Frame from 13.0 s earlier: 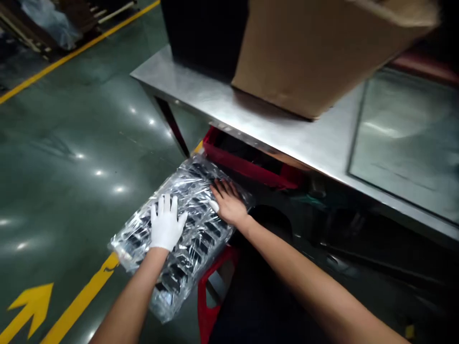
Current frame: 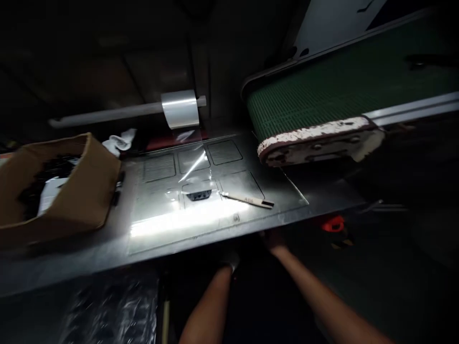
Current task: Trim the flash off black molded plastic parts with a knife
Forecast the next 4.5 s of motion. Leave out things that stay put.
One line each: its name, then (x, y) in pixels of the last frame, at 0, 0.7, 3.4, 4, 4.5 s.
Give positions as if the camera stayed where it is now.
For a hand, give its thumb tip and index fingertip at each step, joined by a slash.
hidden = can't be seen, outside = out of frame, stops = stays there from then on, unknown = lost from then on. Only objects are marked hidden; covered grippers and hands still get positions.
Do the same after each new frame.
black molded plastic part: (426, 61) (426, 61) (219, 242) (236, 250) (234, 258)
right hand: (258, 227)/(259, 221) (281, 255)/(274, 246) (249, 243)/(232, 245) (249, 247)/(244, 246) (247, 260)/(242, 253)

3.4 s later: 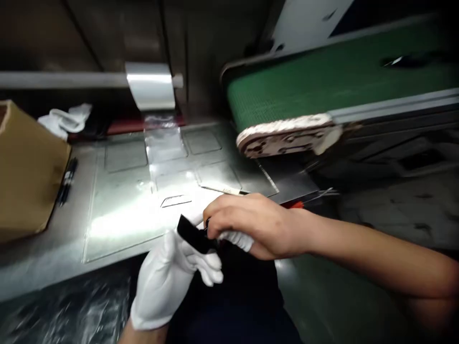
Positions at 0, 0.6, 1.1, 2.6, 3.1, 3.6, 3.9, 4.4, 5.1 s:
black molded plastic part: (196, 236) (212, 241) (210, 250) (206, 262) (89, 250) outside hidden (192, 249) (195, 263)
beige trimming knife marked A06: (224, 190) (224, 190) (224, 190) (224, 190) hidden hidden hidden (217, 189) (209, 237)
left hand: (173, 230)/(208, 244) (197, 242)/(217, 237) (201, 248)/(219, 244) (219, 270)/(216, 248) (92, 263)/(116, 239) unknown
right hand: (227, 235)/(210, 239) (225, 237)/(220, 237) (224, 249)/(219, 244) (208, 257)/(212, 254) unknown

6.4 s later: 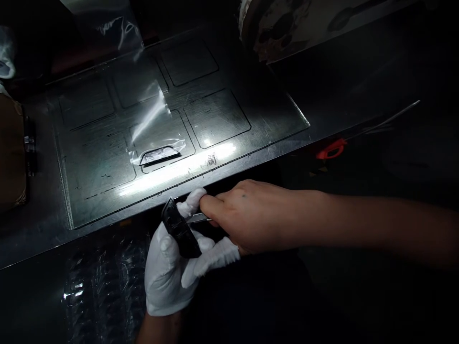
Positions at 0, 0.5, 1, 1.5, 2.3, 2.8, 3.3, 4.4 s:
black molded plastic part: (180, 229) (192, 221) (220, 201) (265, 208) (206, 226) (192, 234) (162, 219) (168, 216)
beige trimming knife marked A06: (199, 218) (207, 215) (235, 213) (263, 184) (213, 195) (251, 106) hidden (208, 208)
left hand: (164, 235)/(191, 199) (185, 223)/(205, 195) (220, 205)/(224, 185) (267, 211)/(265, 195) (208, 226)/(218, 213) (187, 228)/(204, 235) (159, 226)/(163, 207) (175, 219)/(170, 204)
right hand: (217, 242)/(203, 215) (225, 239)/(215, 215) (245, 244)/(250, 218) (296, 183)/(262, 170) (240, 190)/(221, 188) (207, 194)/(221, 199) unknown

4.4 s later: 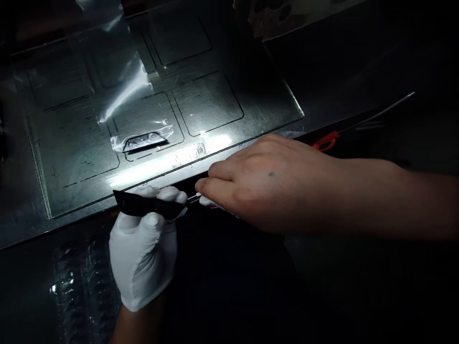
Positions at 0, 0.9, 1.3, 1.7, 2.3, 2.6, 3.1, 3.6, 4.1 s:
black molded plastic part: (149, 204) (150, 207) hidden hidden hidden hidden (167, 207) (120, 205) (128, 212)
beige trimming knife marked A06: (195, 198) (255, 91) (269, 94) stops
red air blow gun: (326, 141) (326, 141) (326, 141) (430, 178) (277, 205) (302, 198) (332, 142) (319, 129) (319, 129)
left hand: (156, 208)/(152, 192) (137, 220)/(144, 197) unknown
right hand: (221, 190)/(218, 197) (250, 94)/(243, 73) (301, 154)/(291, 151) (396, 178)/(356, 171) (276, 214)/(282, 210) (301, 213)/(298, 210) (305, 144)/(312, 150) (233, 188)/(227, 179) (166, 207)/(155, 210)

